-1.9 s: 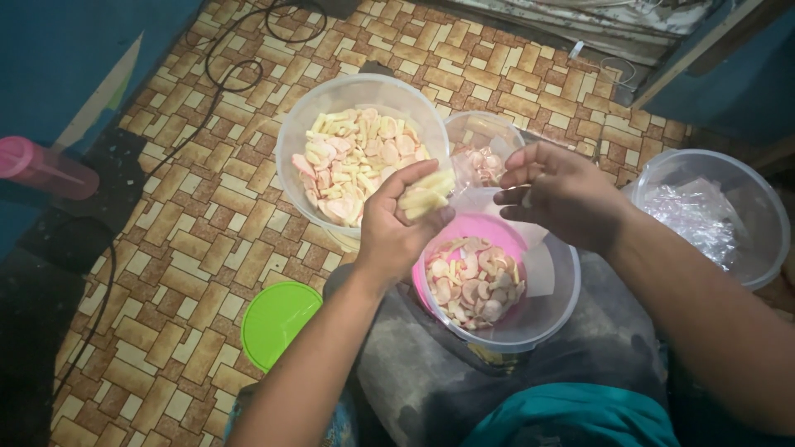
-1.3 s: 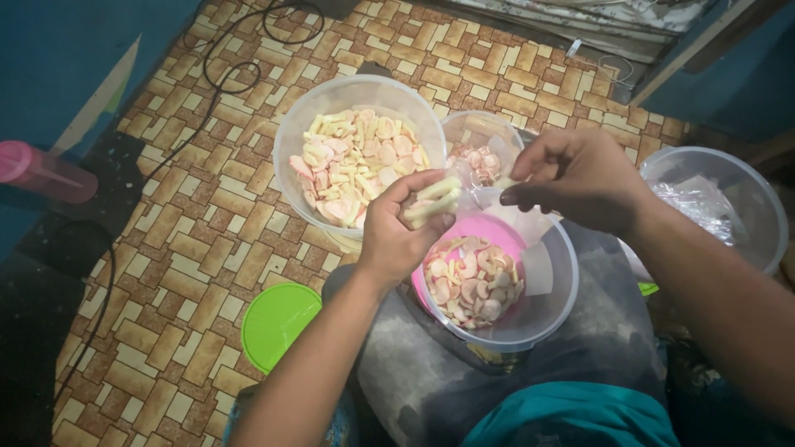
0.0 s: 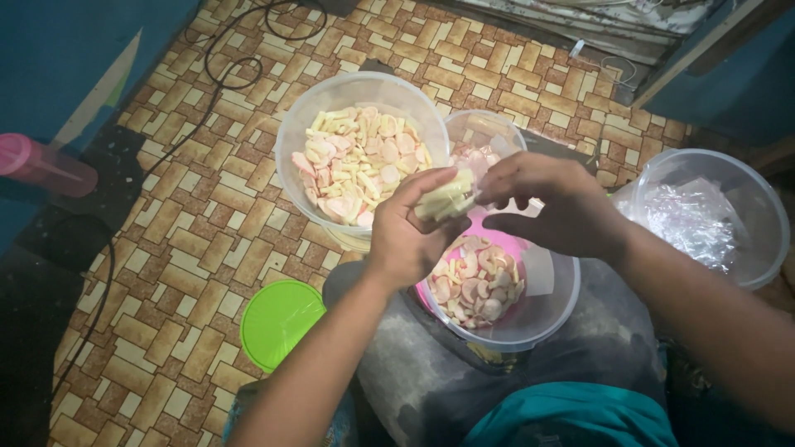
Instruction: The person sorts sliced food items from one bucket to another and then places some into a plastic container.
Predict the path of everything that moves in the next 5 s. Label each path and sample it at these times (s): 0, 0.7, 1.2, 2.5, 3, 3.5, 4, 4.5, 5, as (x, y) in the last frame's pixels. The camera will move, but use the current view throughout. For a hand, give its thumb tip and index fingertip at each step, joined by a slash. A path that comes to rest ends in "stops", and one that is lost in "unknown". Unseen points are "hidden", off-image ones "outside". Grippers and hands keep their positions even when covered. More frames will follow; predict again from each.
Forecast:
clear plastic bag of yellow snack sticks: (445, 199) (450, 198) (443, 198) (484, 317) (498, 360) (500, 358) (504, 345) (490, 337) (490, 400)
left hand: (474, 221)/(456, 174) (470, 218)/(455, 169) (476, 219)/(448, 160) outside outside outside outside outside outside
right hand: (485, 223)/(476, 203) (479, 212)/(488, 211) (511, 202)/(526, 158) outside outside outside outside outside/(595, 435) (633, 446)/outside

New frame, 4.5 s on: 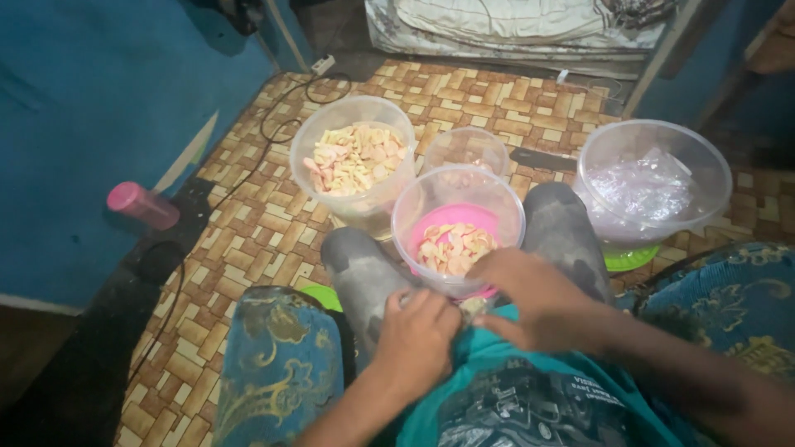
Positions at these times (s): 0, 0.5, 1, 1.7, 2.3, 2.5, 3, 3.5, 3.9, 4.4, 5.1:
clear plastic bag of yellow snack sticks: (473, 308) (472, 365) (458, 274) (477, 169) stops
small clear plastic bag: hidden hidden hidden hidden hidden (663, 154) (658, 153) (615, 137) (629, 118) (595, 119) (604, 99)
left hand: (443, 339)/(450, 322) (455, 288)/(450, 300) (424, 217)/(411, 193) (502, 244)/(502, 220) (602, 179)/(612, 158) (631, 162)/(628, 134) (639, 153)/(644, 147) (611, 137)/(608, 133) (616, 124)/(620, 129) (591, 129)/(593, 112) (621, 107)/(606, 85)
right hand: (477, 326)/(467, 276) (485, 271)/(495, 280) (485, 190)/(464, 192) (652, 179)/(652, 176) (661, 170)/(654, 164) (683, 150)/(679, 149) (685, 150)/(683, 148) (683, 168)/(682, 152) (652, 128)/(650, 109) (688, 162)/(694, 158) (614, 102)/(614, 99)

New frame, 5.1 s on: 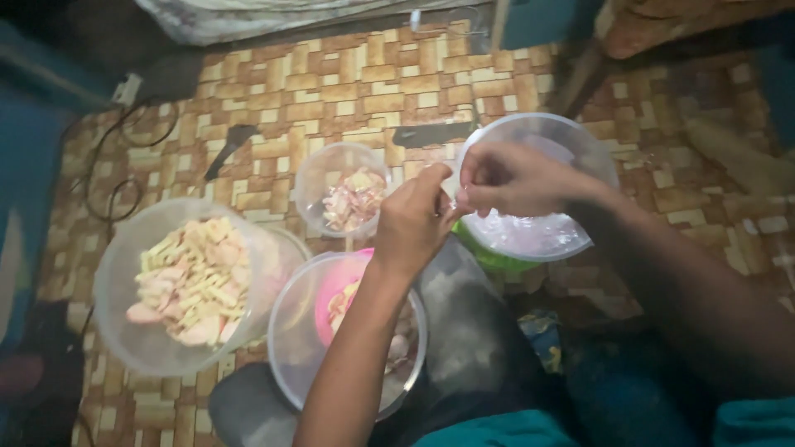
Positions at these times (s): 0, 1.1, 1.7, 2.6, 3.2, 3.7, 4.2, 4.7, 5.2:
small clear plastic bag: (452, 194) (205, 388) (199, 400) (229, 395) (250, 395) (253, 389) (252, 371) (237, 384) (224, 384)
yellow snack stick: hidden hidden hidden hidden hidden (300, 354) (267, 360) (230, 380) (214, 387)
left hand: (476, 202)/(448, 175) (215, 400)/(175, 372) (196, 385)/(165, 369) (220, 396)/(213, 381) (238, 402)/(236, 379) (240, 377)/(248, 367) (246, 379)/(228, 352) (242, 380)/(224, 360) (229, 367)/(222, 356)
right hand: (466, 198)/(465, 189) (301, 350)/(301, 325) (383, 333)/(379, 321) (331, 361)/(328, 341) (295, 416)/(301, 382) (286, 357)/(296, 344) (270, 359)/(262, 342) (238, 376)/(224, 358) (223, 385)/(205, 373)

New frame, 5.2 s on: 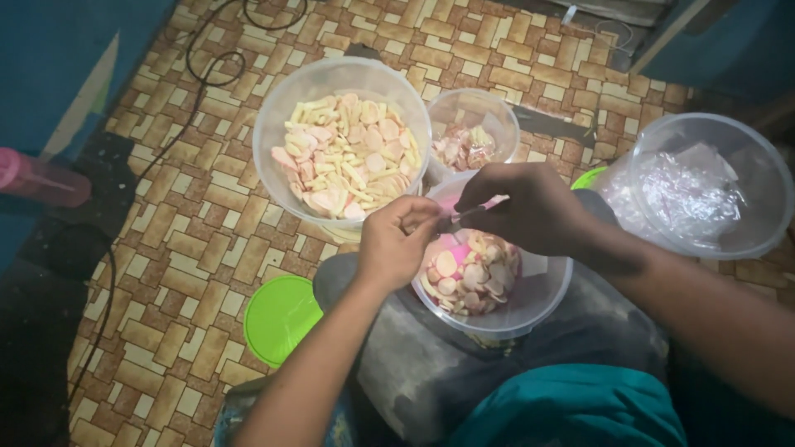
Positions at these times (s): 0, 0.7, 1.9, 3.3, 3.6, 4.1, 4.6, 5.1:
small clear plastic bag: (447, 226) (426, 210) (396, 197) (434, 222) (444, 226) (440, 221) stops
yellow snack stick: (457, 219) (427, 216) (396, 208) (428, 227) (439, 233) (437, 231) (435, 234) (432, 240)
handful of yellow snack pieces: hidden hidden hidden (510, 208) (503, 187) (483, 189) (470, 195) (457, 200)
left hand: (439, 217)/(440, 204) (426, 202)/(421, 191) (365, 179)/(378, 182) (425, 204)/(431, 201) (444, 216)/(441, 208) (439, 217)/(438, 201) (437, 210)/(438, 192) (439, 212)/(439, 192)
right hand: (465, 221)/(458, 201) (434, 203)/(438, 187) (455, 222)/(449, 222) (508, 217)/(495, 213) (487, 206)/(485, 192) (467, 211)/(465, 201) (470, 197)/(453, 191) (461, 200)/(456, 187)

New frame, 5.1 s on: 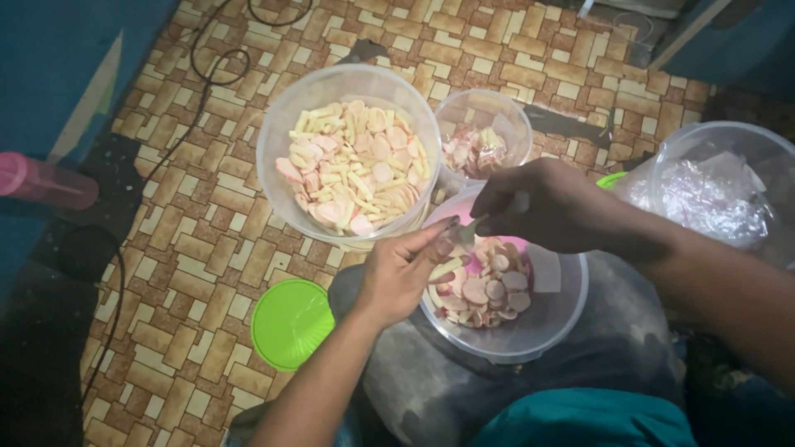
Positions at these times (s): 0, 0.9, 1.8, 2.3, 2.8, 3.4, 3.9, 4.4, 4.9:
small clear plastic bag: (450, 255) (438, 256) (435, 238) (438, 255) (438, 251) (434, 252) (429, 253) (432, 254) (419, 214)
handful of yellow snack pieces: (472, 228) (457, 242) (492, 209) (479, 203) (467, 214) (441, 236) (430, 262) (429, 268) (412, 221)
left hand: (453, 240)/(453, 216) (430, 227)/(445, 211) (447, 256)/(437, 205) (432, 227)/(451, 224) (445, 238)/(453, 221) (426, 230)/(442, 229) (437, 237)/(441, 213) (444, 239)/(439, 188) (433, 229)/(419, 192)
right hand: (477, 229)/(470, 214) (452, 269)/(429, 235) (474, 218)/(472, 213) (474, 204)/(473, 166) (477, 206)/(467, 191) (456, 227)/(454, 212) (446, 258)/(437, 236) (440, 268)/(429, 231) (473, 203)/(465, 195)

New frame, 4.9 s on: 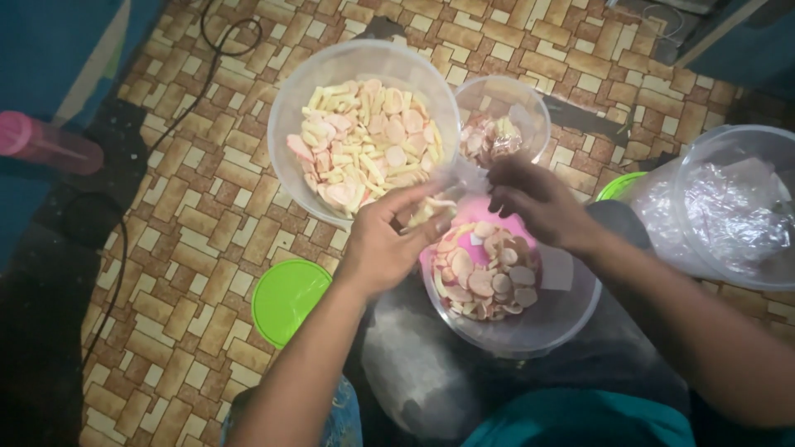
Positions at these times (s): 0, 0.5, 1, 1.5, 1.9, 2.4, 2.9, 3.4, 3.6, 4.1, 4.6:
small clear plastic bag: (437, 202) (428, 206) (429, 211) (434, 214) (434, 217) (443, 225) (469, 233) (478, 236) (477, 236) (474, 237) (469, 235)
handful of yellow snack pieces: (430, 209) (425, 210) (427, 214) (430, 217) (430, 220) (438, 227) (460, 236) (470, 238) (469, 237) (464, 240) (456, 237)
yellow snack stick: hidden hidden hidden hidden hidden (492, 256) (577, 231) (559, 205) (537, 219) (535, 225) (509, 218)
left hand: (451, 219)/(439, 179) (443, 222)/(423, 183) (438, 223)/(428, 193) (442, 223)/(432, 194) (441, 231)/(435, 199) (452, 242)/(447, 202) (465, 252)/(454, 211) (476, 254)/(471, 206) (475, 255)/(471, 205) (476, 257)/(472, 204) (459, 249)/(435, 227)
right hand: (492, 194)/(482, 184) (454, 281)/(440, 267) (463, 307)/(439, 289) (513, 336)/(488, 320) (506, 327)/(497, 316) (484, 277)/(471, 268) (542, 243)/(529, 225) (545, 238)/(554, 212) (553, 236)/(541, 211) (555, 244)/(545, 212) (527, 233)/(530, 210)

